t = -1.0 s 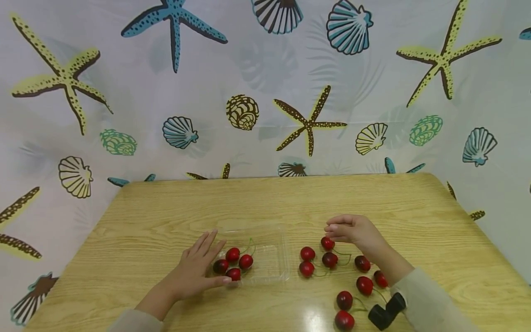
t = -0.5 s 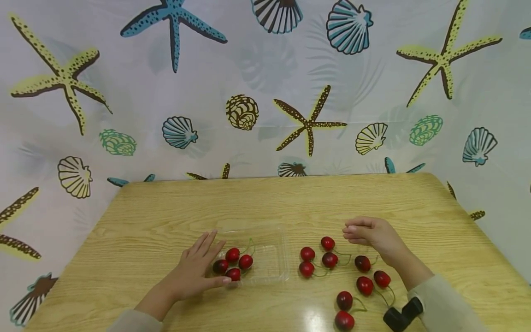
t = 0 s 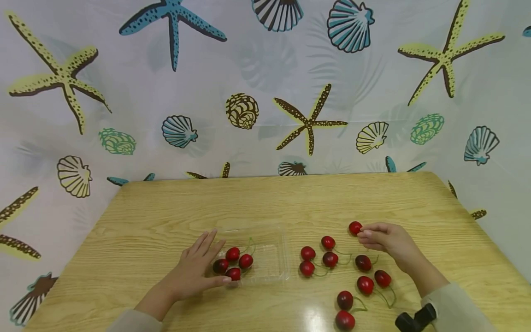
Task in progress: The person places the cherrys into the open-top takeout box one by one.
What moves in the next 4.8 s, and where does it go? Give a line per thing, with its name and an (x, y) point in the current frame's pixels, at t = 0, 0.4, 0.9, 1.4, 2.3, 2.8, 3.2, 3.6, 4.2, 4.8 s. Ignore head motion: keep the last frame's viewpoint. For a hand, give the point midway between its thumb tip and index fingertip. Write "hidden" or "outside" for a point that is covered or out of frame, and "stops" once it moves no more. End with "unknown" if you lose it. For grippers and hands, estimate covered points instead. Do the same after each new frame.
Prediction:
single red cherry with stem: (363, 263) (363, 263) (363, 263) (363, 263) (363, 263) (362, 263) (360, 261) (360, 261) (358, 256) (355, 250)
right hand: (339, 224) (348, 230) (358, 234) (360, 238) (353, 244) (351, 245) (352, 243) (352, 241) (353, 238) (349, 231)

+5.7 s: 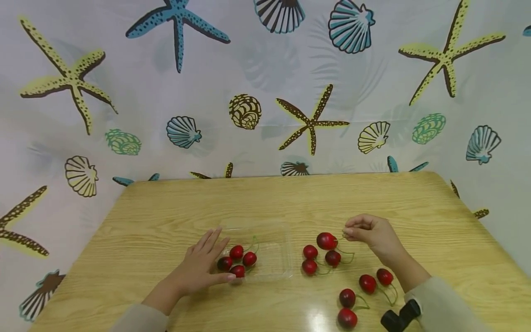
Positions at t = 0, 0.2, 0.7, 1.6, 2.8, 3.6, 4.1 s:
single red cherry with stem: (327, 241) (315, 241) (289, 244) (266, 253) (253, 269) (252, 270) (257, 268)
right hand: (323, 222) (315, 221) (291, 224) (267, 229) (249, 244) (247, 243) (250, 238)

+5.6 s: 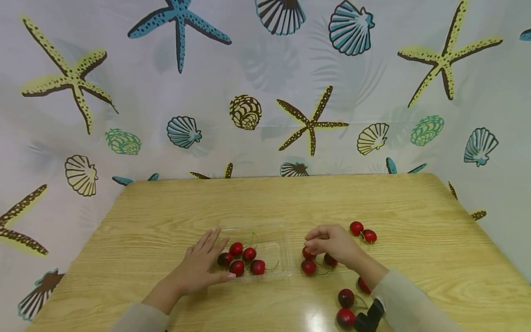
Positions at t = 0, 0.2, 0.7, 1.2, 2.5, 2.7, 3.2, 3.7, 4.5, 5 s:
pair of red cherries with stems: (365, 286) (365, 286) (365, 286) (365, 286) (365, 286) (365, 286) (365, 286) (365, 286) (373, 274) (373, 273)
right hand: (289, 233) (297, 233) (316, 235) (334, 240) (374, 260) (378, 268) (376, 280) (368, 280) (364, 280) (362, 275)

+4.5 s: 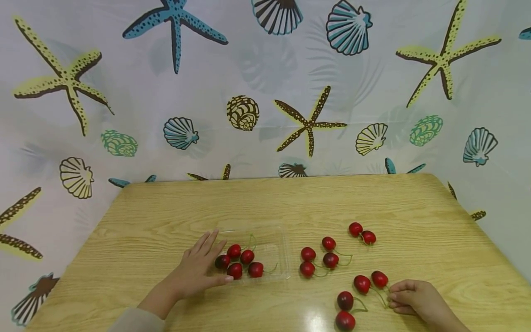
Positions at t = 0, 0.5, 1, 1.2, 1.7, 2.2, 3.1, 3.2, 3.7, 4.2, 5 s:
pair of red cherries with stems: (371, 281) (370, 277) (368, 270) (365, 267) (346, 262) (323, 256) (285, 243) (281, 243) (267, 240) (260, 240) (254, 239)
right hand: (363, 282) (361, 277) (359, 269) (357, 266) (341, 261) (319, 254) (285, 242) (282, 241) (269, 236) (261, 234) (257, 233)

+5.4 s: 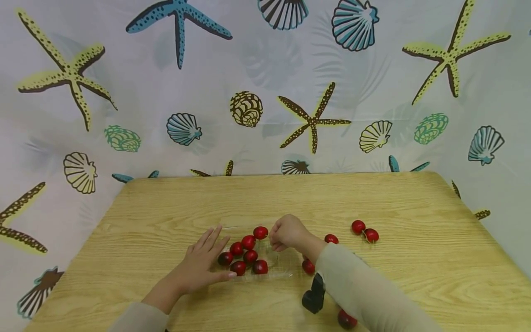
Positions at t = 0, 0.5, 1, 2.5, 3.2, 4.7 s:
right hand: (257, 232) (257, 237) (255, 234) (290, 221) (315, 222) (341, 237)

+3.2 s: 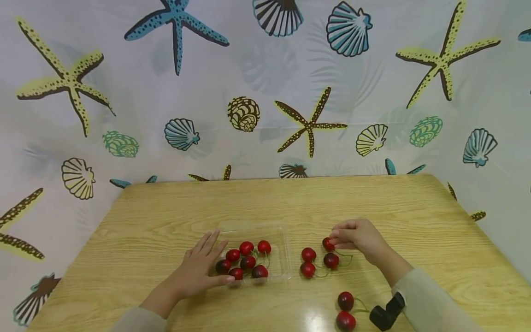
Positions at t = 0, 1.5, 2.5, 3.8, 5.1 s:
pair of red cherries with stems: (362, 234) (362, 234) (362, 234) (357, 227) (335, 222)
right hand: (313, 225) (338, 240) (342, 236) (343, 228) (326, 224)

